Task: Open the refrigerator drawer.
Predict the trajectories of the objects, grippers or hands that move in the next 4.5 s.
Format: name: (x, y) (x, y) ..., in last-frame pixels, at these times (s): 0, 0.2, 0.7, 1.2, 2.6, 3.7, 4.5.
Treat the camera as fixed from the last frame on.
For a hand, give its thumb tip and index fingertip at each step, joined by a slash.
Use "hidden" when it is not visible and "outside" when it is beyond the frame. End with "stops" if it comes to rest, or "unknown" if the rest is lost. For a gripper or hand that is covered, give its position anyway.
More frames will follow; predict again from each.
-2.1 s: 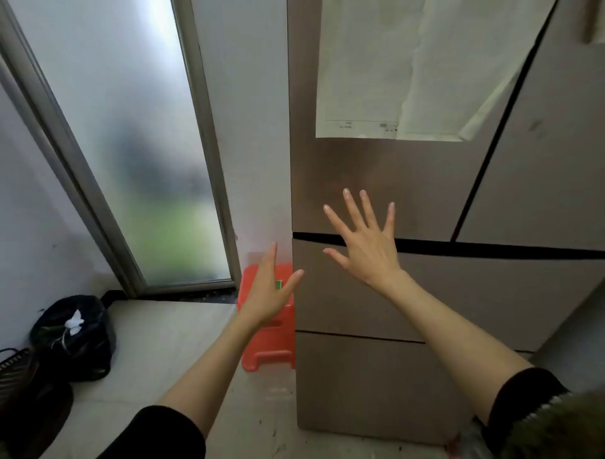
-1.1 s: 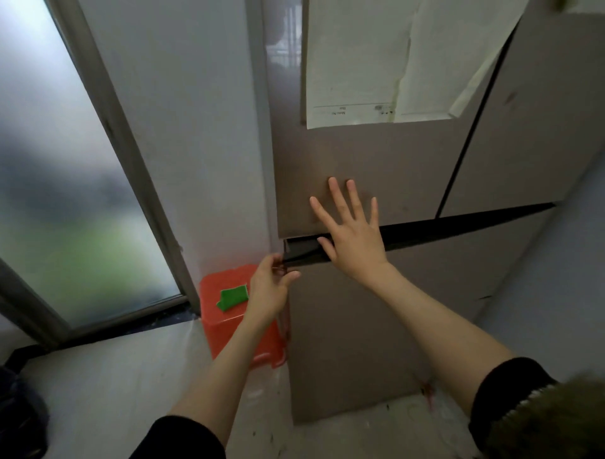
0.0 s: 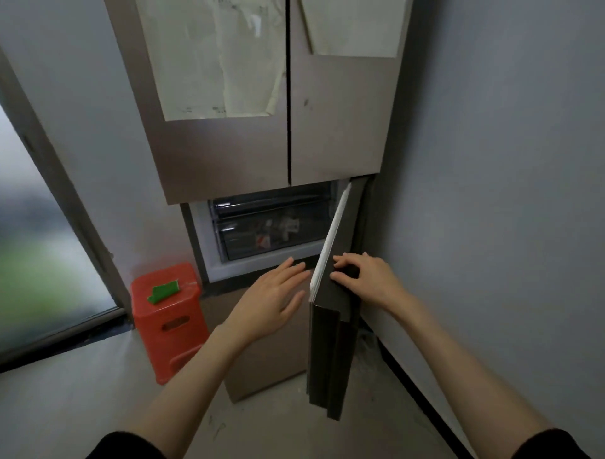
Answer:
brown refrigerator compartment door: (337, 289) (366, 292) (406, 289) (420, 275) (421, 253) stops
clear plastic refrigerator drawer: (272, 232) (272, 232) (272, 232) (272, 232) (272, 232) (283, 232) (291, 244)
left hand: (305, 288)/(313, 264) (347, 288)/(360, 256) (451, 314)/(467, 278) (505, 291)/(519, 261) (264, 238)/(252, 230) (234, 227)/(247, 228) (239, 249)/(258, 254)
right hand: (329, 274)/(329, 264) (377, 279)/(375, 257) (492, 283)/(483, 261) (548, 273)/(545, 243) (299, 222)/(299, 224) (316, 209)/(303, 215) (331, 226)/(318, 236)

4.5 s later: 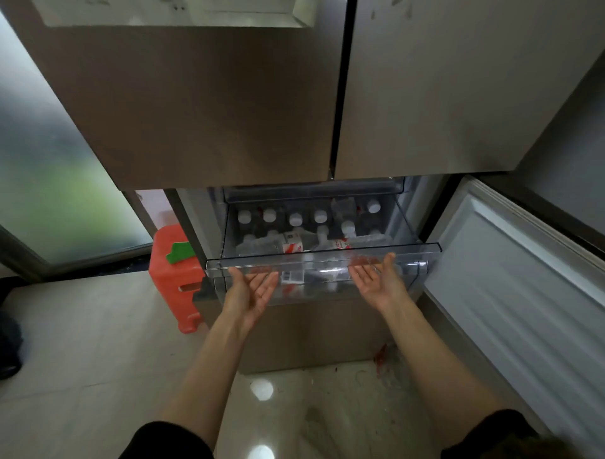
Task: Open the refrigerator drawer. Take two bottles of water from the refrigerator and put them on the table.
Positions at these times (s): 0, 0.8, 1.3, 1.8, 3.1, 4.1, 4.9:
clear plastic refrigerator drawer: (321, 256) (322, 275) (326, 270) stops
water bottle with red label: (295, 208) (295, 208) (295, 208) (295, 208) (311, 221) (287, 237) (278, 242)
water bottle with red label: (345, 213) (345, 213) (345, 213) (345, 213) (369, 223) (320, 235) (315, 238)
left hand: (233, 266)/(265, 270) (232, 296)/(269, 300) (259, 268)/(274, 273) (311, 237)/(317, 237) (300, 223)/(296, 231) (287, 203)/(282, 196) (287, 240)/(265, 220)
right hand: (388, 251)/(363, 258) (398, 281)/(370, 284) (378, 254)/(368, 270) (350, 237)/(354, 241) (381, 221)/(395, 227) (313, 221)/(324, 207) (303, 248)/(314, 213)

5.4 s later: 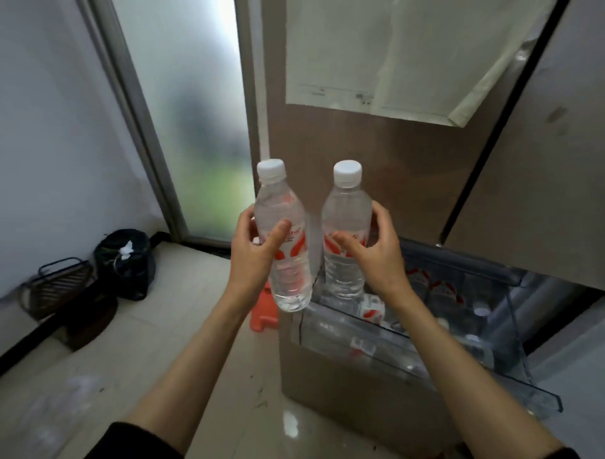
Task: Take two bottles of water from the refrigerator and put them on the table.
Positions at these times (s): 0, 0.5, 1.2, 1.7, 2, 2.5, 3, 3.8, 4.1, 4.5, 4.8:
water bottle with red label: (284, 238) outside outside outside outside outside outside outside hidden hidden hidden
water bottle with red label: (346, 233) outside outside outside outside outside outside outside hidden hidden hidden
left hand: (289, 221)/(273, 206) outside outside outside outside outside outside outside outside outside/(35, 342) (181, 354)/(222, 304)
right hand: (332, 232)/(356, 198) outside outside outside outside outside outside outside outside outside/(85, 395) (240, 396)/(296, 353)

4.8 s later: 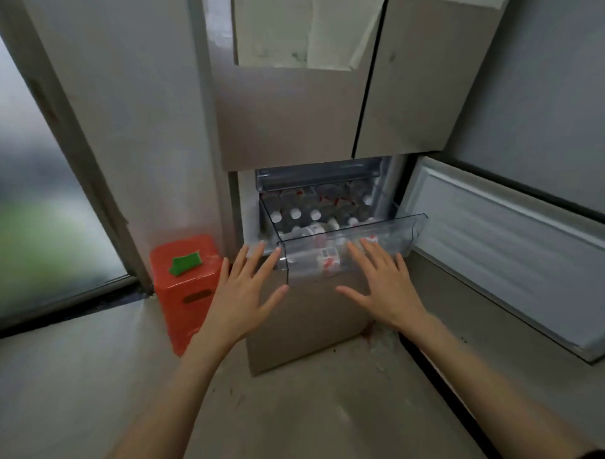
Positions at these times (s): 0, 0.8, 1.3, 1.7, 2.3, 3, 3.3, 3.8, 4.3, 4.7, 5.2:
water bottle with red label: hidden (313, 263) (313, 263) (313, 263) (318, 262) (318, 262) (319, 259) (326, 233) (327, 221) (325, 222) (318, 221)
water bottle with red label: hidden (364, 225) (364, 225) (367, 223) (372, 210) (368, 212) (368, 211) (370, 207) (365, 203) (367, 203) (353, 208)
left hand: (285, 286)/(277, 245) (330, 215)/(328, 205) (324, 227)/(322, 224) (323, 237)/(325, 232) (331, 252)/(334, 249) (330, 252)/(330, 248) (329, 251)/(336, 247) (331, 232)/(329, 220) (338, 222)/(326, 202) (337, 221)/(322, 204) (330, 221)/(315, 205)
right hand: (336, 284)/(350, 237) (364, 207)/(358, 204) (359, 236)/(346, 233) (358, 235)/(343, 231) (368, 219)/(356, 209) (364, 223)/(353, 215) (364, 224)/(354, 215) (365, 219)/(358, 209) (363, 213)/(358, 202) (362, 213)/(355, 197) (346, 221)/(342, 204)

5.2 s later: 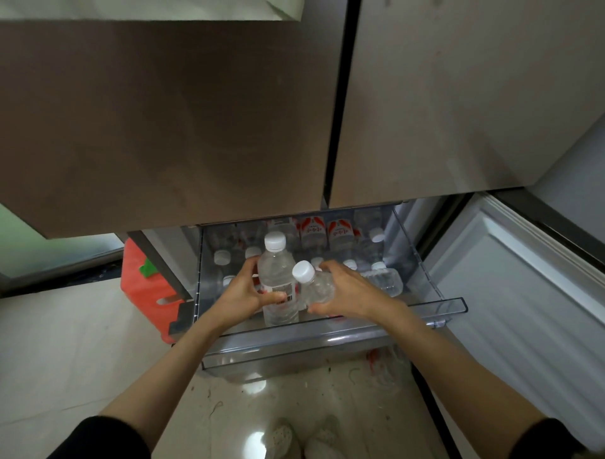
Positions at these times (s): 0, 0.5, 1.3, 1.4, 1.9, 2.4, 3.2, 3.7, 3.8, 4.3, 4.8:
water bottle with red label: (277, 280) (303, 290) hidden hidden hidden hidden hidden hidden hidden hidden hidden
water bottle with red label: (321, 289) (364, 279) hidden hidden hidden hidden hidden hidden hidden hidden hidden
left hand: (286, 295)/(271, 259) (307, 297)/(287, 248) unknown
right hand: (307, 307)/(317, 262) (350, 282)/(358, 251) unknown

